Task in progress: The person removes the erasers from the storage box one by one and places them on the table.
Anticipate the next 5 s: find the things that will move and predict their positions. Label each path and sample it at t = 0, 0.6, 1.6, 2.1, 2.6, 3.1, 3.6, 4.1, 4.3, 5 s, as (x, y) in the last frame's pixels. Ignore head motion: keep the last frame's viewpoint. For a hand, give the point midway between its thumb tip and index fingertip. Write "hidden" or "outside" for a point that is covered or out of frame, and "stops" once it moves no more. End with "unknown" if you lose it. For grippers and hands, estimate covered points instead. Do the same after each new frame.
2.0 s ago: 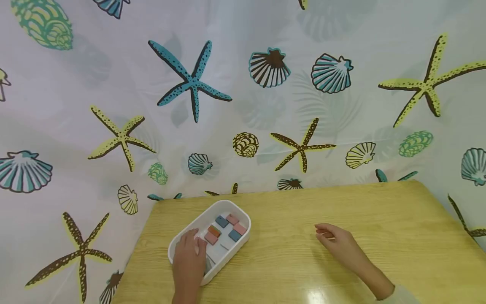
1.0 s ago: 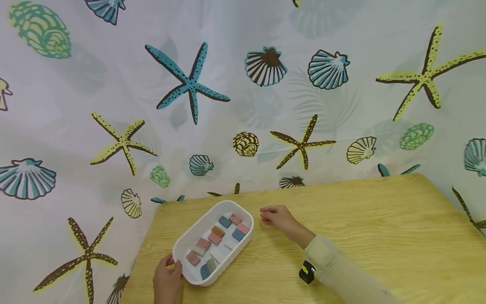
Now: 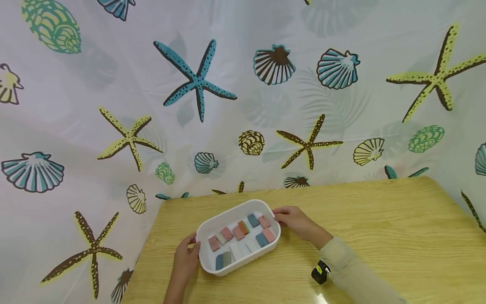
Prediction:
white plastic storage box: (238, 237) (255, 234) (291, 231) stops
blue eraser: (253, 220) (273, 220) (309, 220) (312, 219) (312, 219) (310, 219) (307, 219) (304, 219) (305, 219) (300, 223)
orange and green eraser: (243, 228) (262, 226) (295, 224) stops
pink eraser: (269, 235) (287, 238) (322, 243) stops
blue eraser: (262, 240) (278, 241) (312, 245) stops
left hand: (202, 234) (219, 223) (251, 213) stops
right hand: (273, 211) (293, 215) (330, 219) (335, 218) (318, 212) (308, 216) (308, 215) (306, 216) (307, 218) (300, 216)

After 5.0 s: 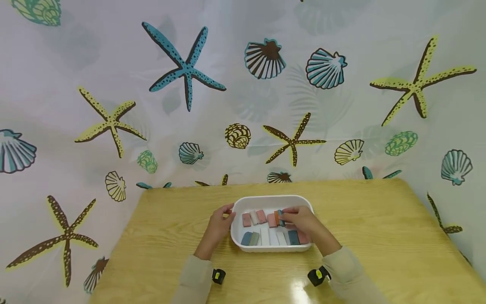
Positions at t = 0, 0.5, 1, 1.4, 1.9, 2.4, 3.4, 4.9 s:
blue eraser: (281, 217) (282, 229) (298, 252) (305, 264) (312, 273) (313, 276) (315, 283) (315, 283)
right hand: (281, 211) (281, 220) (295, 241) (301, 255) (309, 267) (310, 270) (298, 230) (277, 214)

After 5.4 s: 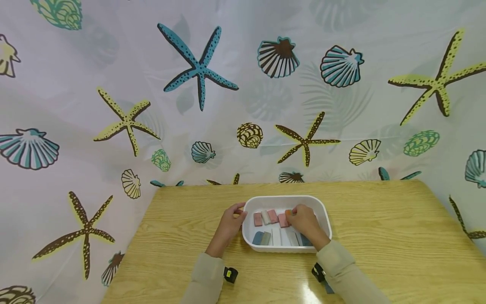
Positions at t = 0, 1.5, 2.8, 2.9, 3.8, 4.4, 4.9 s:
orange and green eraser: (289, 213) (294, 235) (328, 269) (332, 269) (339, 278) stops
right hand: (289, 212) (294, 227) (326, 263) (331, 264) (337, 273) (338, 244) (311, 226)

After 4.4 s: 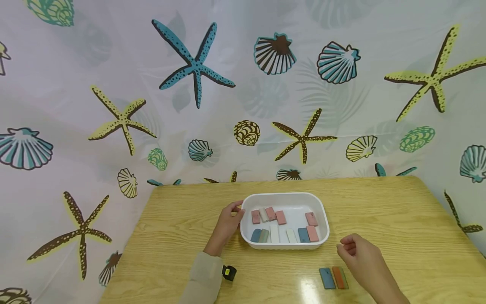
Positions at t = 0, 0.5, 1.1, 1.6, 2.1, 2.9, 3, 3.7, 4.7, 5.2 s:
pink eraser: (313, 234) (313, 234) hidden hidden hidden (299, 225) (298, 225) (295, 224) (296, 233) (298, 250)
right hand: (335, 240) (309, 223) (307, 220) (307, 220) (306, 220) (301, 219) (300, 220) (295, 219) (295, 225) (296, 240)

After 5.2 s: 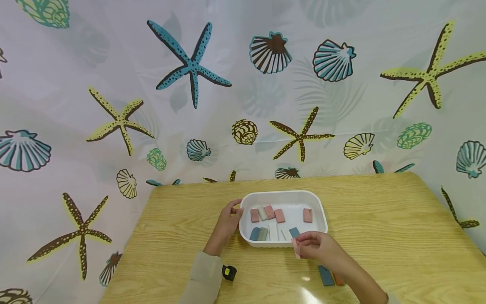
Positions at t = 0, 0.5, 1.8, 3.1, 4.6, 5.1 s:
pink eraser: (296, 247) (302, 267) (305, 271) (302, 268) (306, 272) (306, 272)
right hand: (294, 238) (301, 259) (305, 266) (303, 263) (295, 229) (294, 229)

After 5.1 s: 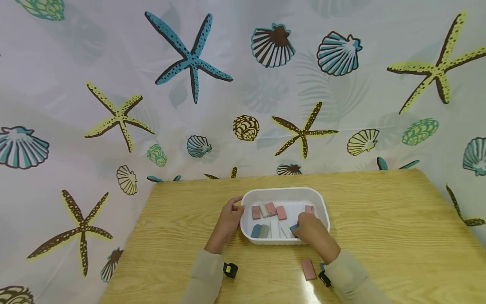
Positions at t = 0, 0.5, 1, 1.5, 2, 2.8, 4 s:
blue eraser: (294, 230) (293, 228) (290, 222) (290, 218) (286, 227) (291, 263) (285, 266)
right hand: (296, 226) (294, 226) (290, 217) (289, 211) (287, 219) (291, 253) (285, 262)

